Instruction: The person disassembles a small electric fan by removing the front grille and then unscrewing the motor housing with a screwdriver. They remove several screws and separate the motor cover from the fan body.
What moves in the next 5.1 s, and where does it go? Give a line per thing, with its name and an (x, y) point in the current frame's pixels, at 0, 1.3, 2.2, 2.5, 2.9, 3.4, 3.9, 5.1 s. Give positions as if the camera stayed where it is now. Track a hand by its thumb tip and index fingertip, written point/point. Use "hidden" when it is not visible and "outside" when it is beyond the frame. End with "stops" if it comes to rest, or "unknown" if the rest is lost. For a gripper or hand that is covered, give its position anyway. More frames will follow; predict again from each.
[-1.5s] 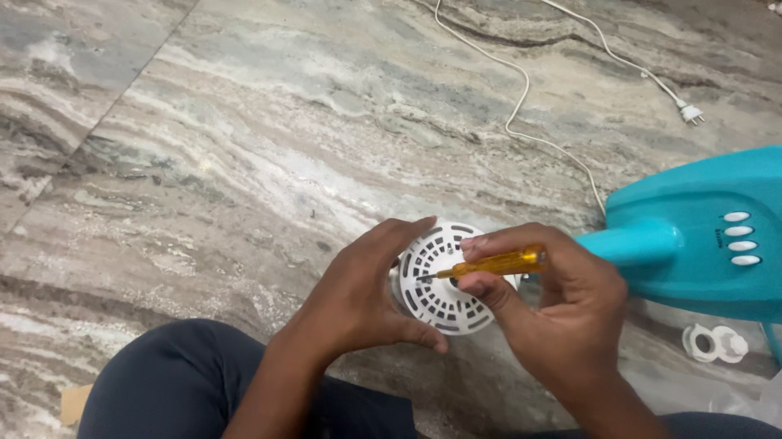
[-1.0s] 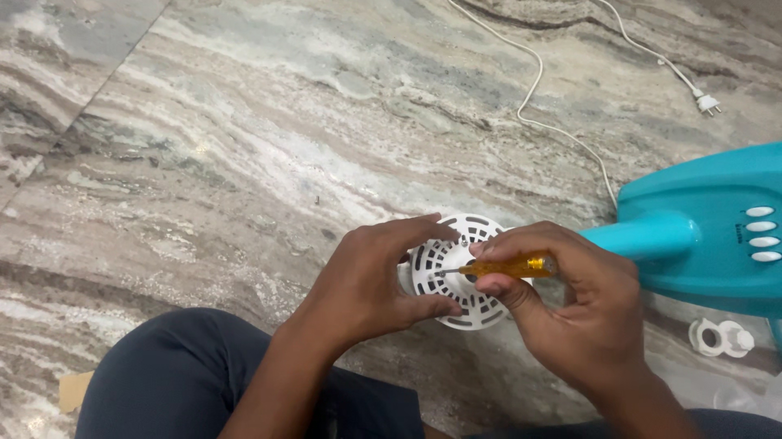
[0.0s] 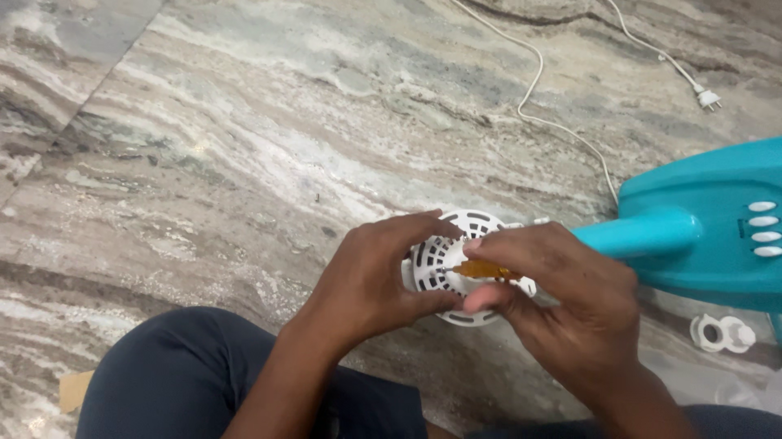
left hand: (457, 306)/(452, 233) (459, 306)/(454, 225) (457, 304)/(453, 224) (458, 305)/(452, 223) (458, 307)/(454, 227) (460, 308)/(457, 226) (458, 306)/(453, 249) (445, 273)/(438, 259)
right hand: (460, 294)/(476, 243) (461, 281)/(475, 229) (459, 303)/(467, 243) (473, 281)/(491, 236) (479, 268)/(473, 237) (489, 267)/(479, 234) (471, 271)/(481, 234) (475, 260)/(467, 233)

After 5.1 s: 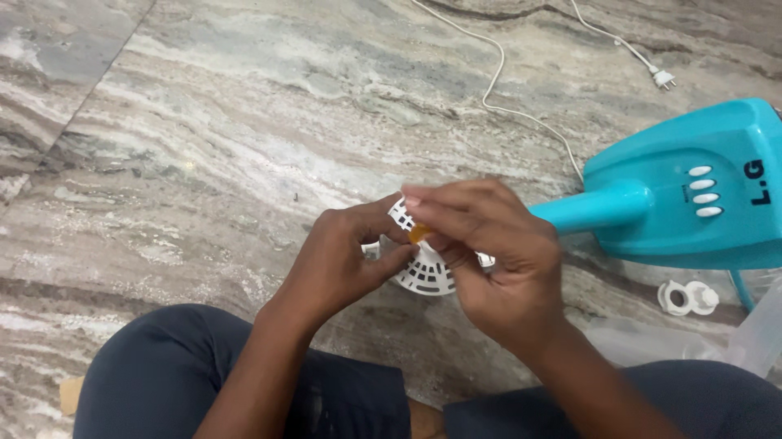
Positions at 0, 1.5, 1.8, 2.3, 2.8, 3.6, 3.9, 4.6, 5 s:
yellow-handled screwdriver: (420, 232) (422, 226) (424, 221) (432, 216) (434, 215) (488, 191) (490, 189) (484, 192) (483, 193)
turquoise table fan body with white motor housing: (599, 207) (605, 202) (602, 202) (604, 203) (606, 204) (630, 201) stops
left hand: (412, 255)/(405, 243) (405, 240)/(414, 222) (407, 235)/(416, 221) (415, 243)/(415, 231) (413, 246)/(418, 232) (412, 255)/(414, 244) (416, 248)/(409, 239) stops
right hand: (425, 233)/(410, 206) (422, 247)/(422, 210) (436, 216)/(429, 200) (439, 216)/(440, 182) (437, 224)/(438, 181) (499, 190)/(513, 142) (498, 190)/(510, 143) (491, 194)/(502, 148) (492, 195)/(502, 148)

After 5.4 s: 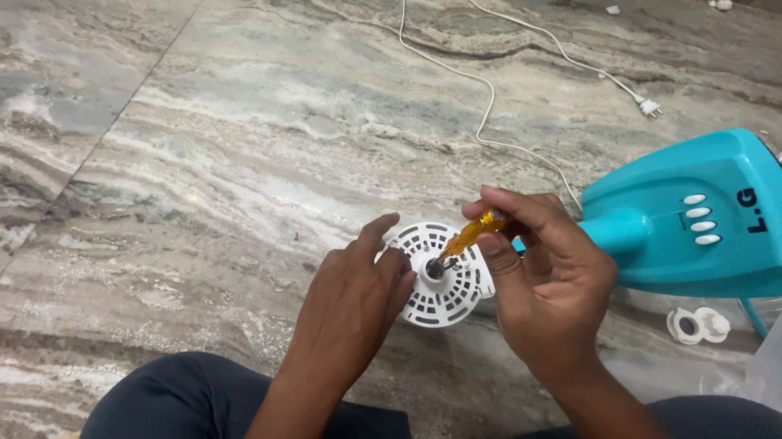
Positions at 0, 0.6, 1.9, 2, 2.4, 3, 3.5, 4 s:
yellow-handled screwdriver: (472, 233) (472, 233) (439, 251) (439, 252) (427, 263) (432, 258) (435, 252) (464, 234)
right hand: (478, 236)/(488, 194) (479, 233)/(488, 191) (451, 253)/(453, 219) (450, 256)/(446, 222) (423, 282)/(420, 244) (429, 267)/(430, 227) (438, 256)/(441, 213) (479, 233)/(481, 202)

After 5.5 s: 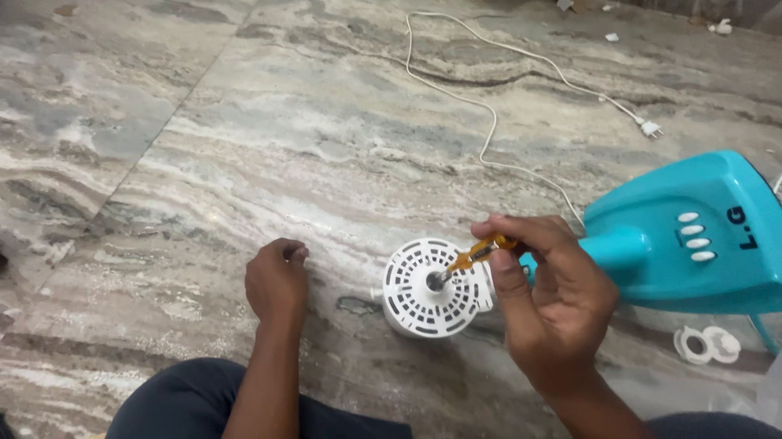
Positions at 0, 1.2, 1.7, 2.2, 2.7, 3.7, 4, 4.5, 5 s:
yellow-handled screwdriver: (478, 252) (518, 231) (491, 248) (487, 251) (484, 255) (475, 258) (474, 257) (469, 261) (467, 260)
left hand: (301, 252)/(298, 249) (362, 253)/(358, 246) (446, 329)/(421, 253) (450, 321)/(424, 255) (451, 319)/(426, 260) (452, 319)/(433, 261) (460, 330)/(440, 267) (460, 327)/(439, 265) (456, 318)/(439, 269)
right hand: (495, 252)/(497, 219) (515, 219)/(540, 200) (483, 244)/(508, 220) (470, 257)/(493, 230) (466, 264)/(486, 235) (451, 272)/(473, 252) (454, 265)/(467, 244) (455, 276)/(454, 228) (470, 258)/(463, 228)

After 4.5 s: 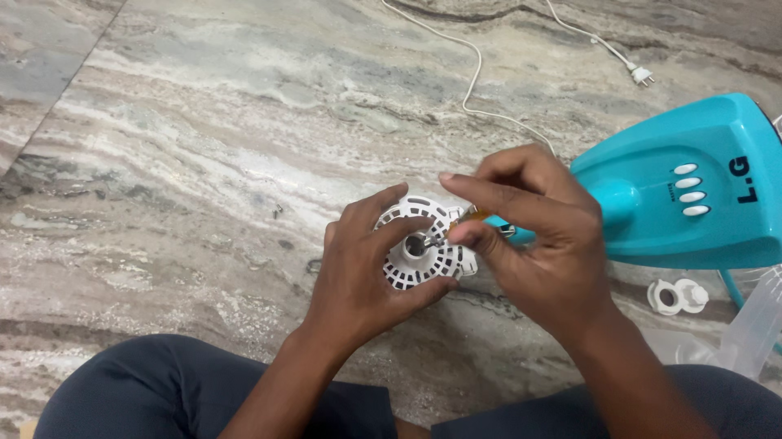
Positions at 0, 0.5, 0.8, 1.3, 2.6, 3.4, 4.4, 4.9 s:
yellow-handled screwdriver: (467, 218) (464, 217) (467, 221) (462, 216) hidden hidden (461, 230) (450, 235)
turquoise table fan body with white motor housing: (607, 204) (609, 201) (610, 200) (610, 199) (580, 217) (577, 278) (604, 274) (595, 273)
small metal screw: (439, 243) (437, 245) (437, 246) (437, 244) (443, 249) hidden (414, 264) (414, 263)
left hand: (450, 291)/(428, 225) (445, 281)/(427, 229) (446, 283)/(426, 228) (446, 281)/(426, 229) (442, 322)/(431, 208) (407, 327)/(424, 207) (409, 288)/(405, 255) (413, 292)/(407, 252)
right hand: (450, 236)/(450, 180) (466, 215)/(460, 180) (449, 235)/(456, 193) (452, 223)/(457, 189) (564, 247)/(556, 178) (527, 274)/(539, 230) (444, 251)/(449, 214) (435, 253)/(437, 222)

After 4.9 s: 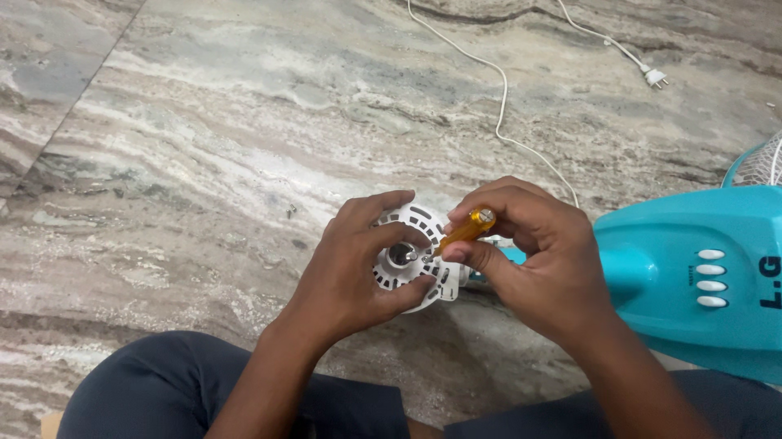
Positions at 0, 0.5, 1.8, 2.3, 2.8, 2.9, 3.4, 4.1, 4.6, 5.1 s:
yellow-handled screwdriver: (466, 232) (464, 235) (435, 252) (435, 251) (441, 241) (446, 234) (450, 238) (492, 209) stops
turquoise table fan body with white motor housing: (616, 271) (615, 271) (602, 270) (601, 270) (610, 271) (611, 271) (616, 272) (655, 276) stops
left hand: (426, 287)/(420, 247) (425, 289)/(420, 247) (423, 277)/(421, 232) (420, 270)/(419, 241) (420, 270)/(415, 252) (420, 271)/(415, 253) (413, 284)/(418, 245) (423, 268)/(416, 252) stops
right hand: (451, 250)/(452, 218) (448, 256)/(448, 225) (418, 284)/(412, 227) (424, 257)/(414, 220) (440, 243)/(436, 211) (450, 237)/(440, 196) (447, 246)/(440, 204) (510, 193)/(510, 168) stops

